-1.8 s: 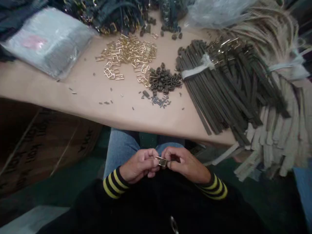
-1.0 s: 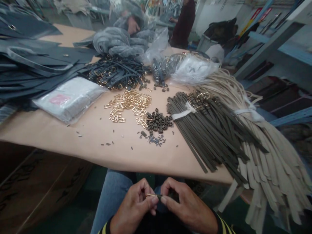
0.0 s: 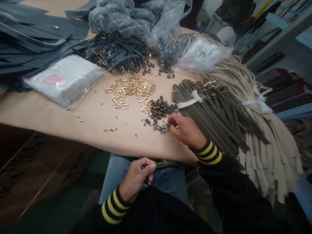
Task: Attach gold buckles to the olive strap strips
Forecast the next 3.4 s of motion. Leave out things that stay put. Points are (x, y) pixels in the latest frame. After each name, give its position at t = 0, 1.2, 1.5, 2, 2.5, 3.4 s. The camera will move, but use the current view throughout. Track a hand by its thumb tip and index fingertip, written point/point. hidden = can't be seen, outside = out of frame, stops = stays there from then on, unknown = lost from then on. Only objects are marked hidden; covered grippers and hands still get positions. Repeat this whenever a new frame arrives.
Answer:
olive strap strip: (172, 163) (172, 177) (170, 176) (175, 179) (168, 178) (172, 183)
gold buckle: hidden (165, 175) (166, 177) (167, 179) (156, 176) (155, 178)
left hand: (158, 164)/(155, 169) (167, 174)/(169, 176) (169, 176)/(170, 178) (169, 179)/(171, 176) (168, 176)/(166, 176) (169, 181)/(165, 183)
right hand: (173, 127)/(167, 126) (173, 176)/(171, 176) (171, 175)/(169, 178) (171, 182)/(173, 182) (170, 182)/(166, 183) (175, 187)/(174, 191)

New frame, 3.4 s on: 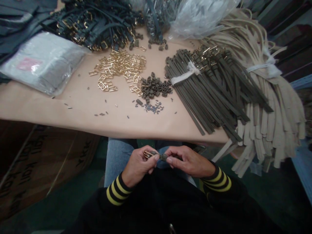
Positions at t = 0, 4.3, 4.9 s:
olive strap strip: hidden (155, 136) (149, 140)
left hand: (161, 156)/(158, 158) (140, 123)/(142, 135) (145, 132)/(142, 141)
right hand: (167, 160)/(167, 165) (168, 144)/(166, 149) (153, 148)/(149, 146)

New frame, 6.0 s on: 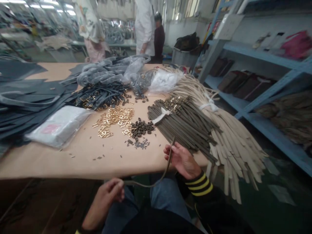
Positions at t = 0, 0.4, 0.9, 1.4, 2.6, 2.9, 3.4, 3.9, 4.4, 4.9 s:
olive strap strip: (158, 181) (150, 172) (141, 174) (141, 174) (139, 171) (139, 171) (141, 172) (139, 176) (137, 175) (135, 172)
left hand: (126, 184)/(123, 190) (139, 164)/(140, 170) (136, 165)/(134, 174) (138, 170)/(137, 170) (133, 166)/(137, 168) (129, 163)/(129, 171) (122, 164)/(126, 164) (128, 168)/(127, 167) (127, 165)/(126, 169) (130, 163)/(130, 167)
right hand: (172, 148)/(172, 147) (144, 171)/(148, 170) (141, 177)/(144, 175) (141, 177)/(142, 174) (140, 174)/(143, 173) (141, 173)/(143, 173) (149, 176)/(149, 178) (144, 179)/(144, 182) (141, 177)/(142, 178) (134, 175)/(137, 175)

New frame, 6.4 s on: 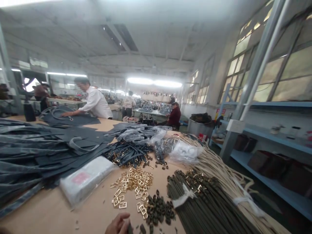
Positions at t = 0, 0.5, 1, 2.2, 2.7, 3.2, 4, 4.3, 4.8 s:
olive strap strip: (130, 229) outside outside (170, 232) hidden hidden outside outside outside
right hand: (147, 217)/(143, 212) outside unknown

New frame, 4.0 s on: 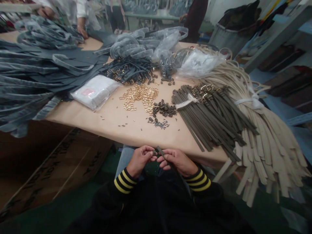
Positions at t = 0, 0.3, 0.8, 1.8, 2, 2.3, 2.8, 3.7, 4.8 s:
olive strap strip: (170, 163) (161, 157) (160, 162) (157, 157) (156, 157) (154, 156) (162, 131) (173, 128) (169, 150)
gold buckle: hidden hidden hidden hidden hidden hidden hidden (164, 129) (165, 153)
left hand: (156, 152)/(154, 151) (154, 152)/(152, 150) (156, 155)/(155, 154) (158, 153)/(159, 153) (158, 151)/(160, 153) (156, 146)/(155, 152) (158, 122)/(156, 129) (166, 127)/(163, 131) (165, 149)/(162, 149)
right hand: (162, 155)/(158, 156) (159, 158)/(159, 160) (159, 164)/(160, 168) (157, 154)/(157, 160) (156, 153)/(155, 149) (153, 150)/(154, 152) (162, 129)/(163, 138) (170, 132)/(170, 137) (164, 154)/(165, 160)

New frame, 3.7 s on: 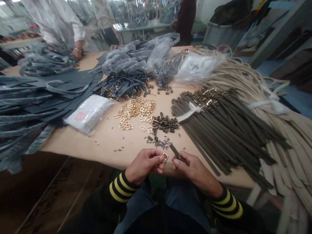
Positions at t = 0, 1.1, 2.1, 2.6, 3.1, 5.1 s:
olive strap strip: (176, 153) (175, 184) (175, 202) (172, 199) (169, 195) hidden
gold buckle: (165, 158) (170, 190) (180, 207) (177, 205) (176, 202) hidden
left hand: (167, 155)/(165, 159) (169, 186)/(166, 182) (177, 202)/(174, 199) (179, 205)/(173, 200) (173, 195)/(171, 198) (174, 205)/(179, 202)
right hand: (173, 161)/(174, 166) (169, 193)/(171, 199) (178, 206)/(178, 206) (178, 202)/(175, 201) (178, 201)/(175, 202) (171, 197)/(174, 203)

